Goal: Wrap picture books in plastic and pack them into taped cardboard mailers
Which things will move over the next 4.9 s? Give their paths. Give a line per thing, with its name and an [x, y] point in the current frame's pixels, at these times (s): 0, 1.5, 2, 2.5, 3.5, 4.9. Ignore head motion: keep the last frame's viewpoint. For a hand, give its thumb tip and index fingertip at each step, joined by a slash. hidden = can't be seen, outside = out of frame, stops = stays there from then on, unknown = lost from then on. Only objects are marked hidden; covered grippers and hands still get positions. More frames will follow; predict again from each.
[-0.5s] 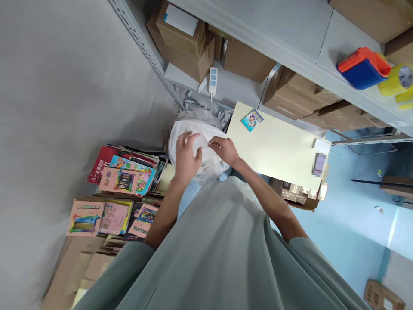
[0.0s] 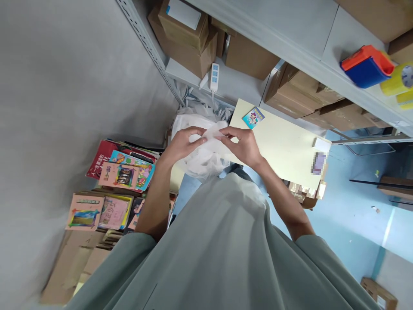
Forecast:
translucent white plastic sheet: [212, 138] [283, 147] [278, 152] [277, 147] stops
left hand: [208, 139]/[206, 135] [263, 136]/[254, 133] [258, 131]/[256, 131] [275, 148]/[273, 138] [274, 147]/[270, 135] [246, 116]/[241, 113]
right hand: [215, 135]/[214, 137] [316, 154]/[310, 160] [304, 161]/[301, 165] [296, 156]/[296, 151] [277, 151]/[283, 141] [264, 156]/[270, 144]

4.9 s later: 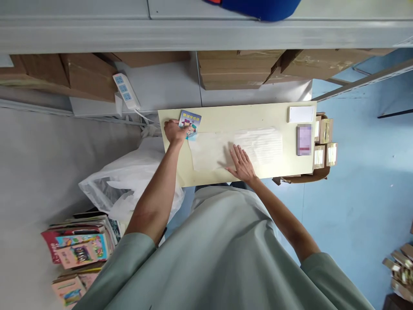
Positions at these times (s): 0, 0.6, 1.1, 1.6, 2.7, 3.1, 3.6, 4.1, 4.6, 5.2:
small blue picture book: [189, 124] [244, 129] [259, 148] [257, 146] [255, 145] [255, 145] [255, 144] [254, 145] [247, 149] [240, 149]
translucent white plastic sheet: [236, 150] [242, 149] [242, 149] [242, 147] [233, 149] [233, 148] [231, 147] [230, 148] [224, 154] [221, 153]
left hand: [186, 124]/[179, 123] [235, 127]/[230, 129] [254, 149]/[251, 149] [252, 147]/[250, 148] [248, 148]/[249, 147] [250, 152]/[248, 147] [266, 150]/[254, 147] [260, 154]/[256, 150] [249, 158]/[251, 158] [238, 159]/[241, 167]
right hand: [224, 167]/[229, 148] [253, 148]/[253, 139] [265, 154]/[265, 156] [266, 152]/[267, 154] [254, 157]/[251, 157] [257, 153]/[253, 152] [260, 140]/[252, 136] [261, 139]/[254, 138] [248, 140]/[247, 134] [234, 134]/[237, 132]

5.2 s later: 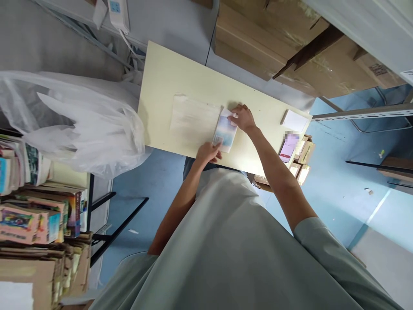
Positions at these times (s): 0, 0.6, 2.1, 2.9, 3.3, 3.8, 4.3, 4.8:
small blue picture book: [225, 133] [225, 132] [206, 126] [243, 141] [230, 132] [229, 135] [229, 138] [190, 110]
translucent white plastic sheet: [204, 125] [209, 126] [200, 123] [240, 138] [231, 131] [229, 134] [229, 137] [190, 109]
left hand: [219, 141]/[219, 152] [215, 137]/[219, 124] [196, 132]/[198, 117] [233, 148]/[239, 134] [218, 143]/[222, 128] [215, 143]/[215, 139] [218, 142]/[219, 141] [177, 117]/[180, 116]
right hand: [225, 115]/[229, 115] [233, 131]/[237, 126] [211, 129]/[212, 125] [251, 145]/[249, 142] [223, 136]/[223, 133] [225, 139]/[225, 134] [236, 147]/[234, 145] [201, 119]/[199, 117]

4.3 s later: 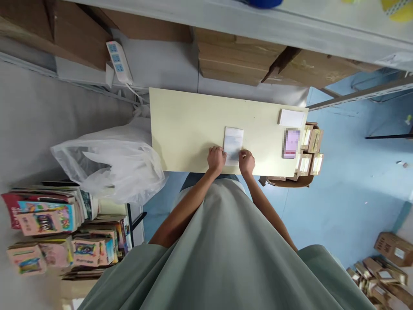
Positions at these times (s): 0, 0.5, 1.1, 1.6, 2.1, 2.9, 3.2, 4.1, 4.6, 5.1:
small blue picture book: [233, 146] [195, 131] [165, 122] [170, 125] stops
translucent white plastic sheet: [233, 146] [194, 130] [165, 122] [170, 125] stops
cardboard mailer box with white label: [85, 297] [85, 297] [85, 297] [85, 297] [85, 297] [102, 293] [104, 291] outside outside [125, 270]
left hand: [223, 153]/[224, 151] [184, 139]/[186, 138] [159, 141]/[163, 135] [155, 213]/[155, 212] [135, 283]/[135, 282] [130, 276]/[102, 279] [123, 280]/[114, 272] outside outside outside
right hand: [241, 153]/[239, 152] [204, 136]/[202, 135] [182, 137]/[183, 136] [184, 200]/[187, 196] [160, 260]/[165, 252] outside/[123, 305] outside outside outside [170, 265]/[175, 264]

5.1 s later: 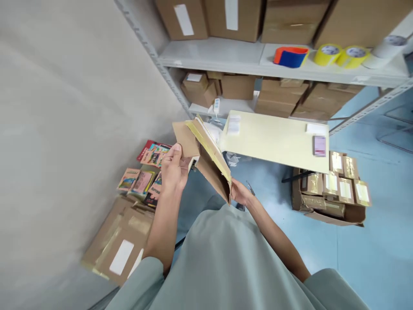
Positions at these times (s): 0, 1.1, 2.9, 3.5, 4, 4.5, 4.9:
cardboard mailer box with white label: [206, 159] [265, 124] [276, 123] stops
left hand: [180, 144]/[186, 143] [245, 109]/[244, 106] [266, 115]/[260, 122] [264, 115]/[259, 121] [261, 122]/[257, 117] [263, 120]/[254, 111] [264, 119]/[260, 118]
right hand: [226, 176]/[226, 186] [288, 132]/[291, 138] [296, 116]/[289, 120] [292, 118]/[287, 124] [293, 127]/[294, 125] [291, 121]/[292, 126] [292, 119]/[293, 121]

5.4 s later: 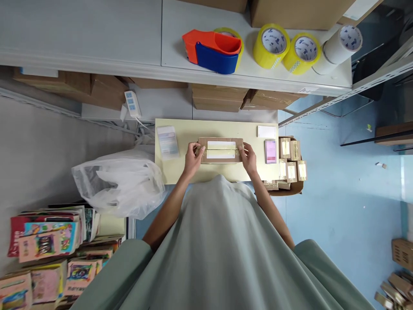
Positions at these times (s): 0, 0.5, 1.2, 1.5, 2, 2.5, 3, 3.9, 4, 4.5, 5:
orange and blue tape dispenser: [214, 51] [214, 51] [214, 51] [214, 51] [214, 51] [214, 51] [214, 51] [213, 89] [213, 107] [194, 142] [187, 150]
left hand: [204, 146]/[200, 146] [202, 144]/[197, 145] [204, 149]/[201, 149] [204, 149]/[202, 149] [204, 150]/[201, 151] [205, 151]/[202, 153] [207, 109]/[208, 110] [156, 124]/[159, 114] [155, 129]/[156, 115] [168, 158]/[162, 144] [161, 163]/[154, 154]
right hand: [240, 146]/[240, 142] [238, 146]/[239, 142] [239, 146]/[239, 142] [239, 148]/[240, 144] [236, 151]/[239, 146] [237, 152]/[238, 148] [241, 105]/[251, 82] [204, 106]/[219, 91] [205, 124]/[219, 106] [201, 155]/[211, 137] [194, 163]/[204, 148]

